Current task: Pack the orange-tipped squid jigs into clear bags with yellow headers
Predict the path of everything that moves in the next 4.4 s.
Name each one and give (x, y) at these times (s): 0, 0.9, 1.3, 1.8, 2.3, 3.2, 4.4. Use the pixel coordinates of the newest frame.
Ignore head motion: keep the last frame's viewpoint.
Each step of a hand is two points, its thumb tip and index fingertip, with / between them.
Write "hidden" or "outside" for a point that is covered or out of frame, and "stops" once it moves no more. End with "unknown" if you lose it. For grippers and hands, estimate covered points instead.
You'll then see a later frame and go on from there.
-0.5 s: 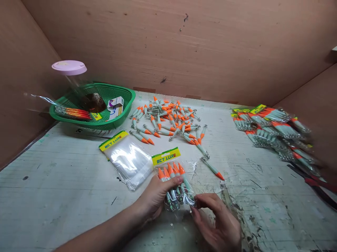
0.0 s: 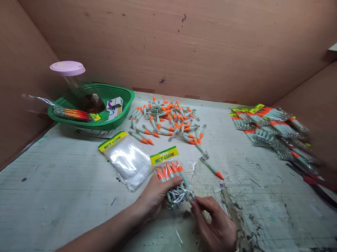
clear yellow-header bag filled with jigs: (172, 178) (174, 171) (175, 171) (174, 170) (176, 172) (171, 169) (171, 172)
left hand: (184, 176)/(179, 169) (181, 195)/(190, 176) (182, 194)/(190, 174) (179, 192)/(192, 176) (172, 198)/(182, 172) (172, 187)/(177, 168) (164, 201)/(156, 174)
right hand: (195, 206)/(195, 201) (192, 197)/(187, 195) (195, 196)/(189, 200) (195, 194)/(188, 198) (191, 192)/(189, 198) (185, 188)/(185, 196) (188, 193)/(187, 194)

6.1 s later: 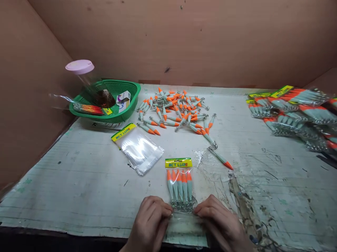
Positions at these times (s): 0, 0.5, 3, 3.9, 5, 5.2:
clear yellow-header bag filled with jigs: (180, 185) (177, 186) (318, 89) stops
clear bag with yellow header: (137, 148) (137, 148) (112, 142) (162, 144) (161, 149) (162, 150)
orange-tipped squid jig: (221, 158) (221, 158) (224, 159) (208, 165) (199, 172) (198, 173)
left hand: (163, 216)/(171, 222) (168, 201)/(170, 206) (108, 148)/(111, 148) (167, 151)/(162, 143) (164, 148)/(162, 143) (164, 148)/(162, 144)
right hand: (206, 218)/(198, 220) (197, 198)/(196, 204) (237, 160)/(233, 166) (216, 169)/(206, 169) (216, 205)/(202, 188) (216, 216)/(202, 189)

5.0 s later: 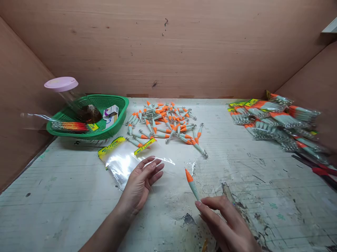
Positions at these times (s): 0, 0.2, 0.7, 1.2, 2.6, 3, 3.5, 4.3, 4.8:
clear bag with yellow header: (153, 165) (153, 165) (151, 167) (157, 172) (168, 177) (163, 174) (172, 184) (165, 177) (163, 175)
orange-tipped squid jig: (193, 186) (192, 188) (190, 192) (178, 195) (171, 176) (158, 176) (169, 188) (157, 181) (155, 179)
left hand: (155, 164)/(153, 158) (156, 164)/(153, 159) (153, 162)/(150, 158) (159, 165)/(156, 162) (173, 182)/(184, 176) (163, 175)/(173, 168) (162, 175)/(172, 168) (160, 169)/(164, 163) (158, 168)/(162, 162)
right hand: (213, 223)/(197, 205) (214, 238)/(197, 207) (213, 229)/(194, 212) (194, 225)/(180, 213) (190, 208)/(178, 199) (178, 218)/(165, 204) (198, 197)/(187, 189) (206, 156)/(199, 153) (212, 171)/(200, 165)

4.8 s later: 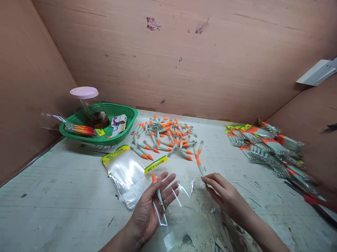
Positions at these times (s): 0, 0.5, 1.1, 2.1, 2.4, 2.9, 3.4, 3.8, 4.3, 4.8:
clear bag with yellow header: (166, 187) (165, 185) (167, 185) (162, 183) (160, 182) (160, 183) (158, 181) (159, 184) (161, 187) (157, 185)
orange-tipped squid jig: (201, 169) (188, 175) (168, 186) (161, 184) (159, 183) (159, 183) (158, 183) (160, 185) (161, 187) (158, 186)
orange-tipped squid jig: hidden (185, 155) (185, 155) (181, 152) (184, 152) (189, 161) (180, 206) (170, 188) (164, 183) (161, 180)
left hand: (162, 179)/(165, 174) (163, 178)/(170, 175) (166, 182)/(172, 177) (164, 178)/(166, 174) (161, 177)/(164, 173) (162, 177)/(164, 173) (160, 176)/(163, 172) (162, 177)/(165, 173) (164, 180)/(168, 176) (161, 178)/(164, 174)

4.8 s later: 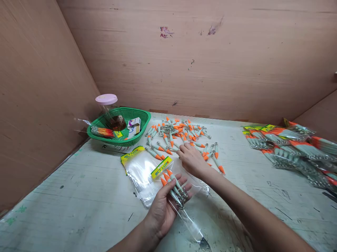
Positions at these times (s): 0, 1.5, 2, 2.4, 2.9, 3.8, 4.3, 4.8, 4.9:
clear bag with yellow header: (173, 185) (164, 176) (162, 174) (159, 173) (161, 174) (175, 183) (175, 186) (174, 184) (173, 184)
orange-tipped squid jig: (170, 190) (161, 181) (159, 179) (156, 177) (159, 177) (173, 191) (172, 196) (170, 191) (169, 190)
orange-tipped squid jig: (173, 186) (164, 177) (162, 175) (159, 173) (161, 173) (176, 187) (175, 191) (173, 188) (172, 187)
orange-tipped squid jig: (176, 181) (166, 173) (164, 171) (161, 169) (164, 170) (179, 182) (179, 187) (176, 183) (176, 182)
orange-tipped squid jig: hidden (196, 173) (191, 175) (189, 177) (199, 198) (183, 178) (183, 182) (179, 178) (178, 177)
orange-tipped squid jig: (219, 165) (219, 165) (219, 165) (219, 165) (219, 165) (219, 165) (219, 165) (219, 163) (225, 170)
left hand: (176, 179)/(179, 176) (166, 171)/(169, 165) (164, 169)/(167, 164) (161, 167)/(164, 161) (165, 167)/(167, 163) (180, 180)/(181, 170) (180, 181)/(181, 174) (178, 179)/(180, 174) (178, 179)/(179, 173)
right hand: (183, 157)/(179, 159) (224, 194)/(222, 191) (202, 182)/(202, 180) (202, 186)/(193, 184) (226, 227)/(215, 215) (205, 206)/(195, 200) (209, 203)/(202, 197) (226, 169)/(228, 173) (230, 170)/(231, 174)

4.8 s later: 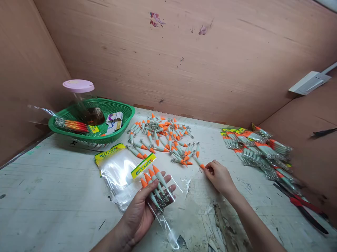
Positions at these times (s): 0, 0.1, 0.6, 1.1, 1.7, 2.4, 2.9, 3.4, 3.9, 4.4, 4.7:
clear bag with yellow header: (154, 185) (154, 185) (152, 183) (153, 183) (150, 181) (148, 178) (146, 176) (151, 180) (156, 184) (160, 187) (161, 189)
orange-tipped squid jig: (150, 193) (148, 192) (147, 191) (147, 191) (145, 188) (143, 185) (141, 183) (146, 188) (149, 192) (153, 197) (154, 198)
orange-tipped squid jig: (153, 189) (152, 188) (151, 187) (151, 187) (149, 184) (146, 181) (144, 179) (150, 184) (154, 188) (158, 192) (159, 194)
orange-tipped squid jig: (157, 184) (156, 183) (155, 182) (155, 182) (152, 180) (150, 177) (148, 175) (154, 179) (158, 185) (162, 188) (163, 190)
orange-tipped squid jig: (161, 178) (159, 178) (158, 177) (158, 177) (156, 175) (152, 172) (151, 170) (157, 175) (162, 180) (166, 184) (167, 185)
orange-tipped squid jig: hidden (190, 158) (191, 154) (211, 154) (193, 187) (181, 199) (178, 194) (180, 202) (173, 191) (174, 188) (175, 188)
orange-tipped squid jig: (199, 162) (204, 168) (202, 168) stops
left hand: (159, 180)/(161, 174) (159, 180)/(160, 173) (158, 179)/(158, 172) (158, 179)/(160, 172) (154, 176)/(158, 170) (151, 173)/(155, 167) (150, 172)/(153, 166) (155, 173)/(159, 169) (160, 180)/(164, 174) (164, 184)/(169, 183) (166, 186)/(171, 184)
right hand: (205, 167)/(206, 171) (208, 169)/(209, 172) (194, 155)/(192, 157) (206, 157)/(204, 157) (202, 207)/(195, 196) (195, 219)/(186, 207) (187, 217)/(178, 212) (194, 230)/(183, 216) (195, 224)/(182, 217) (193, 216)/(186, 215) (191, 214)/(187, 211)

